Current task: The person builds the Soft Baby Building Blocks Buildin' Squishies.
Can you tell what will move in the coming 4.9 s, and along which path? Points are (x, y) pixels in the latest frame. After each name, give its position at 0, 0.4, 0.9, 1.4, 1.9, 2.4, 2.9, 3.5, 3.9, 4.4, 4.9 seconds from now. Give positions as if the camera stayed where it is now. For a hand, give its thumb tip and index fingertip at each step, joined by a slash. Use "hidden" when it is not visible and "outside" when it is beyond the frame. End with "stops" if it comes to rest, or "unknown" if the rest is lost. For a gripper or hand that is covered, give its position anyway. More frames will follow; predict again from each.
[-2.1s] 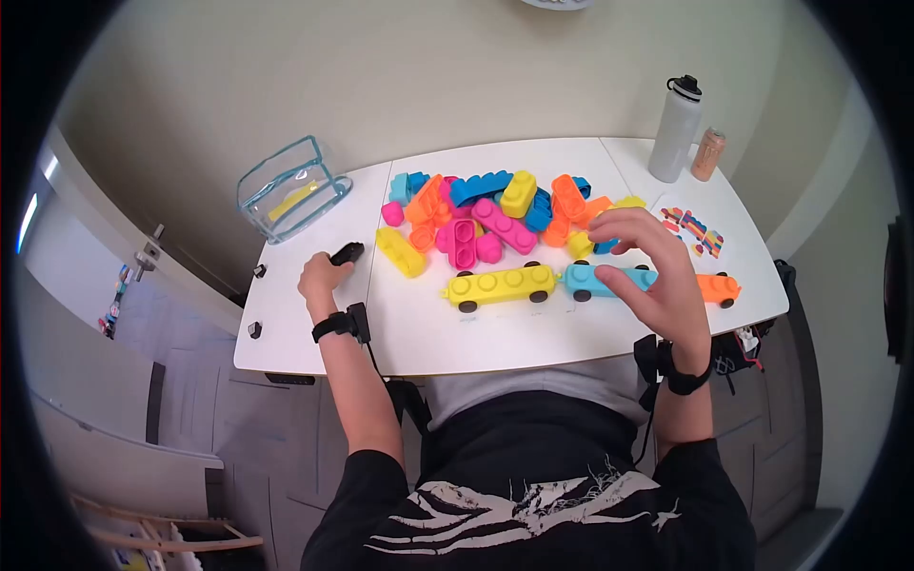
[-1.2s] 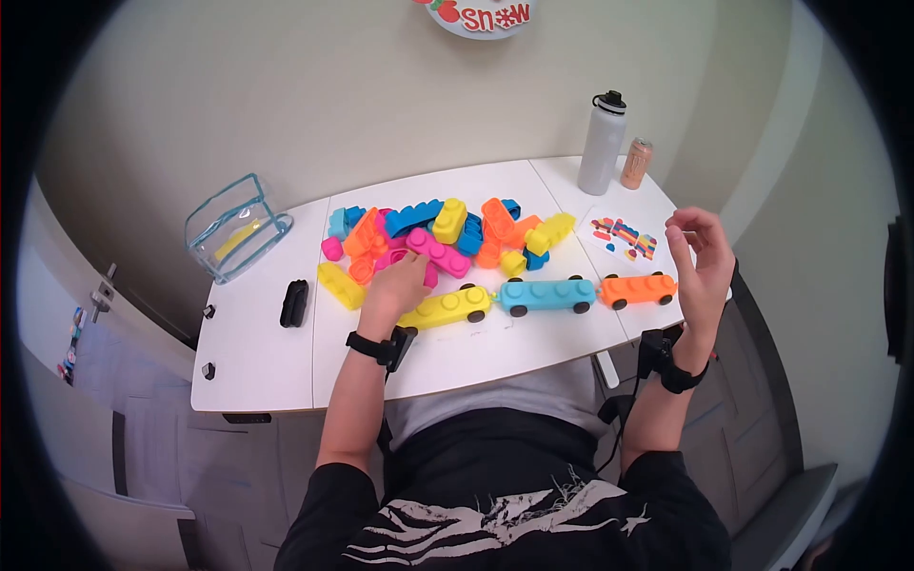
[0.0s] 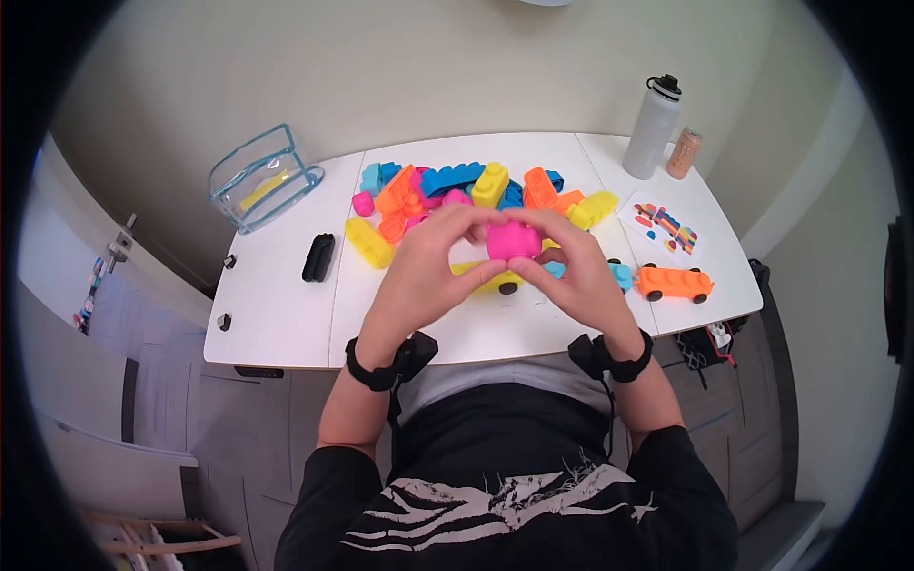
small pink block: (513, 241) (442, 249) (424, 266) (440, 271) (446, 276) stops
long pink block: (460, 201) (460, 201) (460, 201) (460, 201) (510, 227) (527, 222) (525, 267) (501, 265) (491, 267) stops
left hand: (504, 266)/(503, 216) (445, 268)/(449, 223) (421, 282)/(427, 249) (429, 287)/(438, 255) (463, 212)/(468, 200) (474, 216)/(474, 197) (475, 259)/(466, 242) (444, 276)/(453, 245) (440, 279)/(454, 247) (439, 218)/(424, 207) (436, 218)/(426, 203)
right hand: (513, 259)/(515, 198) (488, 294)/(485, 210) (510, 300)/(497, 267) (512, 297)/(506, 267) (546, 318)/(526, 278) (554, 304)/(542, 262) (543, 301)/(529, 249) (532, 310)/(516, 252) (531, 308)/(511, 248) (527, 298)/(509, 257) (532, 303)/(512, 258)

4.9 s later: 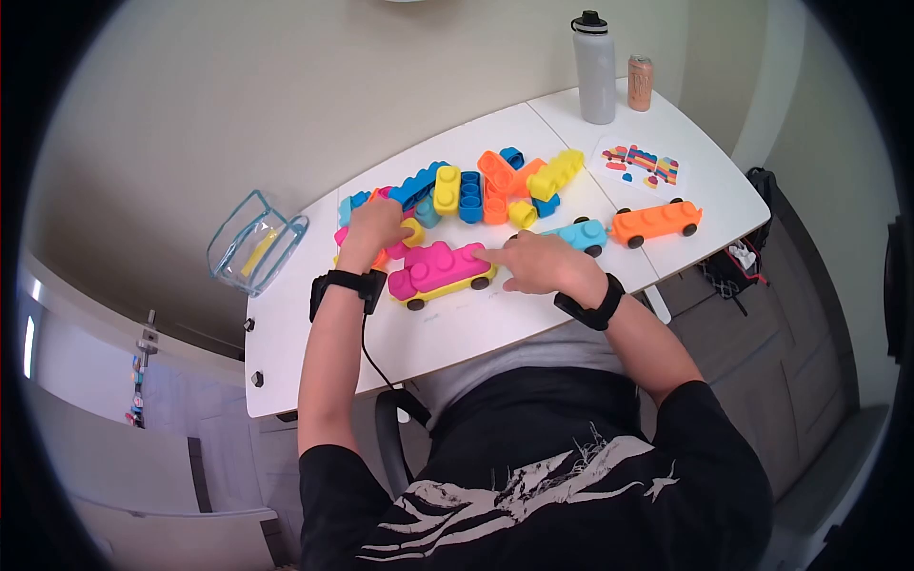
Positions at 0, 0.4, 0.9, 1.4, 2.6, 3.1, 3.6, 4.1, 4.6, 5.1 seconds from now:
small yellow block: (411, 231) (407, 243) (412, 267) (407, 276) stops
light blue two-stud block: (427, 211) (427, 211) (427, 211) (427, 211) (420, 197) (415, 207) (445, 257) stops
left hand: (405, 232)/(393, 222) (398, 244)/(392, 226) (402, 263)/(406, 247) (407, 242)/(408, 232) (401, 200)/(405, 188) (385, 215)/(398, 196) (413, 262)/(429, 246) (414, 261)/(428, 245) (354, 234)/(358, 223) (376, 258)/(364, 232)
right hand: (510, 286)/(479, 249) (509, 285)/(474, 247) (508, 284)/(475, 246) (507, 288)/(473, 250) (504, 293)/(471, 252) (505, 292)/(469, 253) (503, 288)/(473, 235) (497, 286)/(459, 232) (499, 282)/(461, 238) (498, 287)/(460, 241)

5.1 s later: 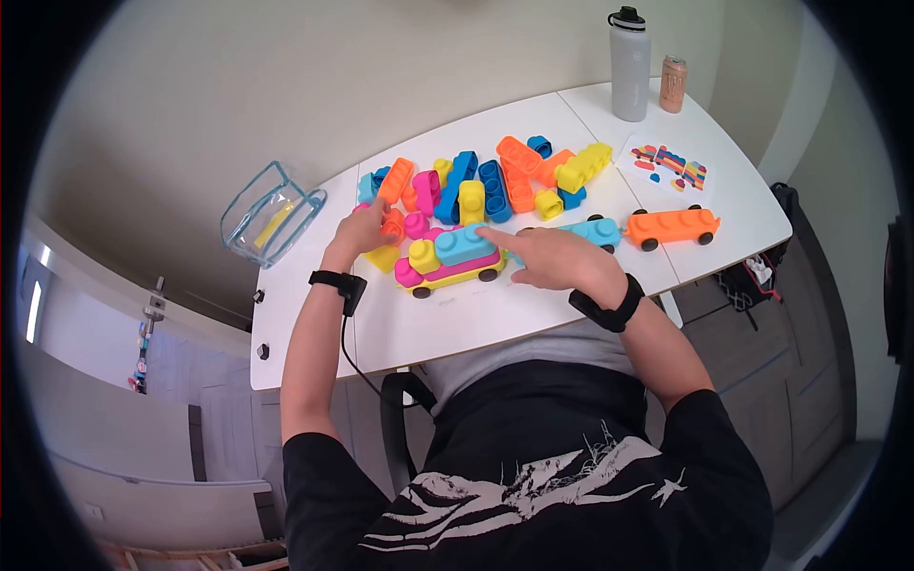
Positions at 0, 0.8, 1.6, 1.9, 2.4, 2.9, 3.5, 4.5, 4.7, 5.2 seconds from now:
long pink block: (458, 266) (458, 266) (458, 266) (458, 266) (458, 266) (458, 266) (458, 266) (458, 266) (453, 275) (426, 290)
light blue two-stud block: (463, 244) (463, 244) (463, 244) (463, 244) (463, 244) (463, 244) (463, 244) (463, 244) (458, 263) (431, 276)
small orange block: (390, 228) (392, 227) (437, 224) (440, 233) (441, 239) (441, 239) (441, 239) (437, 242) (436, 243) (407, 257)
small orange block: hidden hidden hidden hidden (390, 221) (391, 220) (428, 204) (461, 236) (454, 241) (429, 257)
yellow wheeled train base: (456, 278) (456, 278) (456, 278) (456, 278) (456, 278) (456, 278) (456, 278) (456, 278) (445, 286) (422, 300)
light blue wheeled train base: (577, 236) (577, 236) (577, 236) (577, 236) (577, 236) (577, 236) (577, 236) (561, 240) (553, 245) (523, 257)
orange wheeled train base: (671, 226) (671, 226) (671, 226) (671, 226) (671, 226) (671, 226) (671, 226) (671, 226) (660, 228) (641, 229)
left hand: (394, 237)/(383, 210) (399, 236)/(388, 212) (446, 233)/(443, 206) (447, 249)/(445, 217) (384, 200)/(379, 189) (397, 218)/(383, 212) (426, 194)/(409, 189) (464, 231)/(443, 219) (456, 235)/(435, 221) (427, 253)/(410, 239)
right hand: (518, 277)/(483, 226) (518, 276)/(483, 226) (520, 280)/(483, 227) (519, 280)/(483, 227) (519, 282)/(481, 228) (517, 280)/(482, 226) (524, 271)/(500, 221) (525, 281)/(506, 242) stops

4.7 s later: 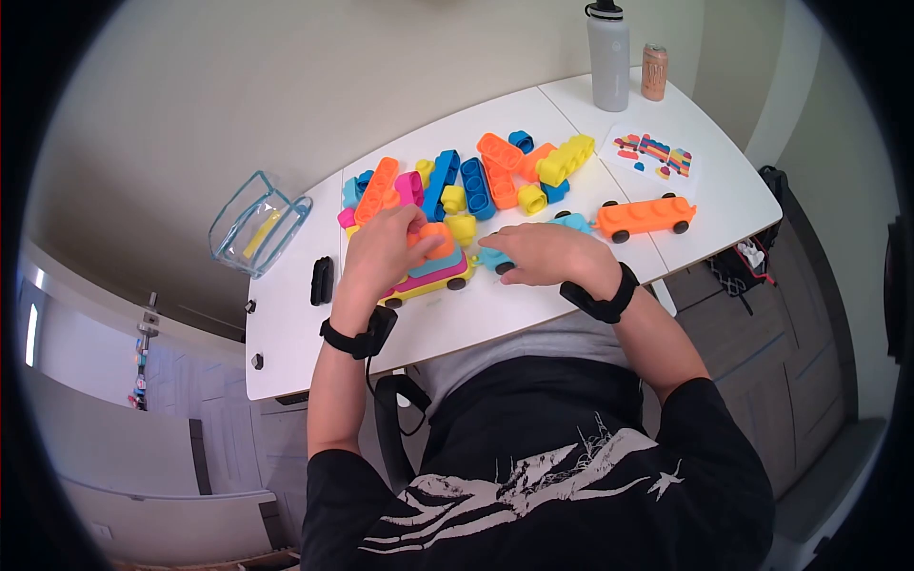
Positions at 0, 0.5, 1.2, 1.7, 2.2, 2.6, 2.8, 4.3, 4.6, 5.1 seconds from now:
long pink block: (431, 277) (409, 293) (363, 309) (341, 316) stops
light blue two-stud block: (437, 264) (413, 279) (363, 298) (345, 306) stops
small orange block: (418, 244) (391, 260) (338, 283) (330, 289) (322, 294) stops
small orange block: (437, 241) (412, 259) (358, 282) (348, 288) stops
yellow wheeled train base: (428, 287) (408, 303) (360, 318) (333, 323) stops
light blue wheeled train base: (537, 240) (508, 254) (458, 275) (453, 283) stops
orange wheeled train base: (644, 217) (626, 219) (588, 228) (564, 239) stops
long orange block: (377, 188) (377, 188) (377, 188) (377, 188) (377, 188) (369, 192) (363, 191) (409, 266) (411, 268) (409, 274)
left hand: (438, 235)/(416, 223) (410, 255)/(392, 242) (353, 283)/(343, 269) (343, 233)/(332, 221) (241, 250)/(243, 252) (224, 264)/(227, 266) (227, 263)/(229, 264) (418, 269)/(429, 243) (418, 276)/(428, 246) (423, 280)/(435, 245)
right hand: (507, 277)/(484, 239) (509, 278)/(489, 240) (505, 275)/(487, 242) (490, 267)/(468, 238) (365, 222)/(355, 218) (369, 225)/(366, 225) (367, 229)/(369, 229) (483, 249)/(471, 229) stops

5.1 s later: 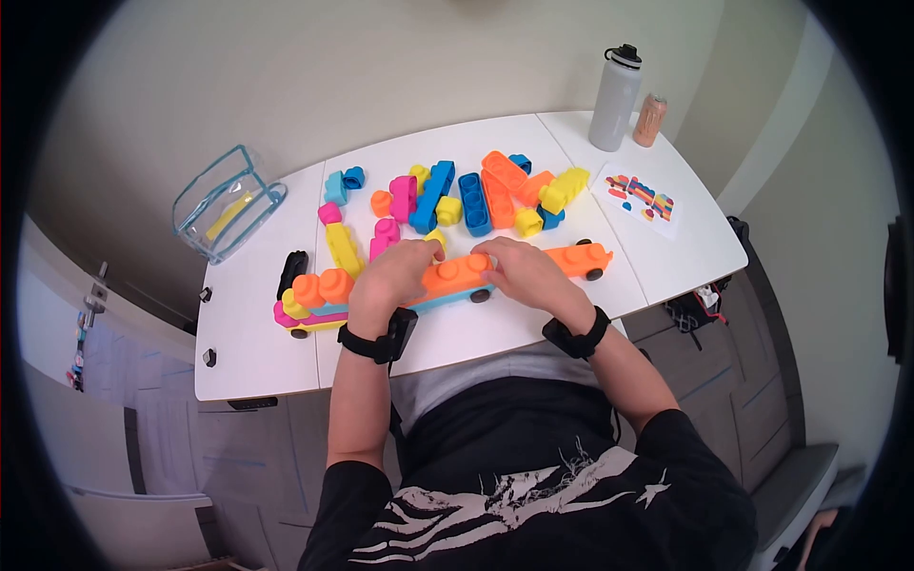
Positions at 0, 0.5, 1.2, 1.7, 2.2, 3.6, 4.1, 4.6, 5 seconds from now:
small dark blue block: (550, 217) (550, 217) (550, 217) (550, 222) (549, 224) (382, 286) stops
left hand: (417, 289)/(434, 254) (420, 274)/(416, 233) (421, 275)/(416, 233) (412, 271)/(412, 233) (343, 210)/(334, 184) (251, 187)/(234, 182) (248, 196)/(239, 193) (233, 204)/(232, 206) (238, 205)/(237, 209)
right hand: (486, 270)/(478, 248) (559, 238)/(563, 224) (545, 236)/(554, 206) (552, 231)/(559, 201) (550, 231)/(559, 208) (388, 305)/(372, 269) (400, 226)/(393, 200) (426, 200)/(421, 189) (363, 242)/(360, 230)

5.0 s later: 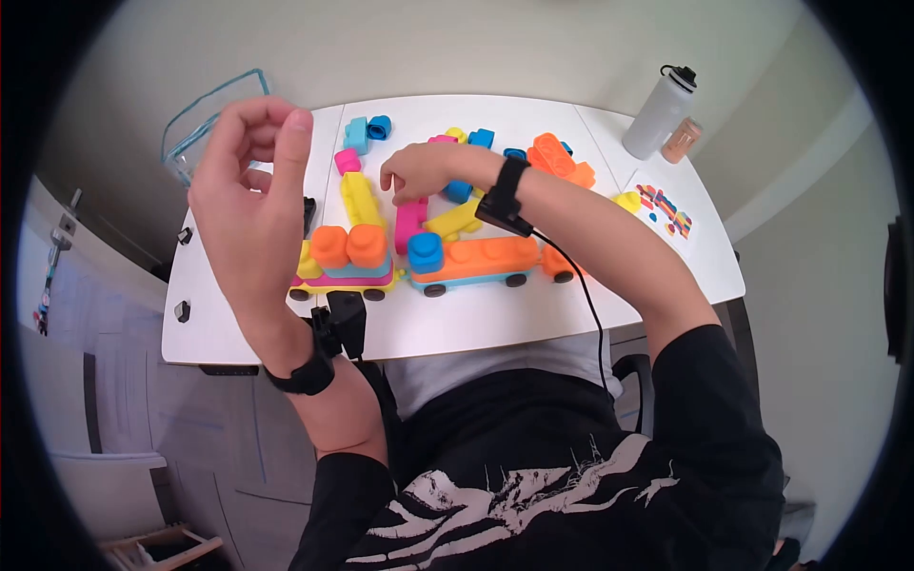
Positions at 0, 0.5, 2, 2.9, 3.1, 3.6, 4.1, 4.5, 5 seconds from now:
yellow three-stud block: (360, 200) (350, 199) (508, 198) (503, 240) (501, 242) (484, 246) stops
pink two-stud block: (441, 143) (441, 143) (441, 143) (441, 143) (441, 143) (441, 143) (440, 158) (439, 162) (443, 151)
left hand: (299, 106)/(290, 114) (250, 132)/(249, 135) (478, 225)/(486, 157) (465, 261)/(479, 213) (462, 267)/(476, 219) (428, 206)/(410, 167) (396, 197)/(375, 158) (388, 193)/(371, 153) (385, 190)/(367, 153)
right hand: (396, 198)/(391, 185) (354, 227)/(367, 206) (551, 215)/(554, 173) (546, 244)/(537, 214) (542, 247)/(531, 219) (546, 217)/(534, 181) (447, 159)/(439, 133) (447, 154)/(428, 129) (461, 150)/(441, 122)

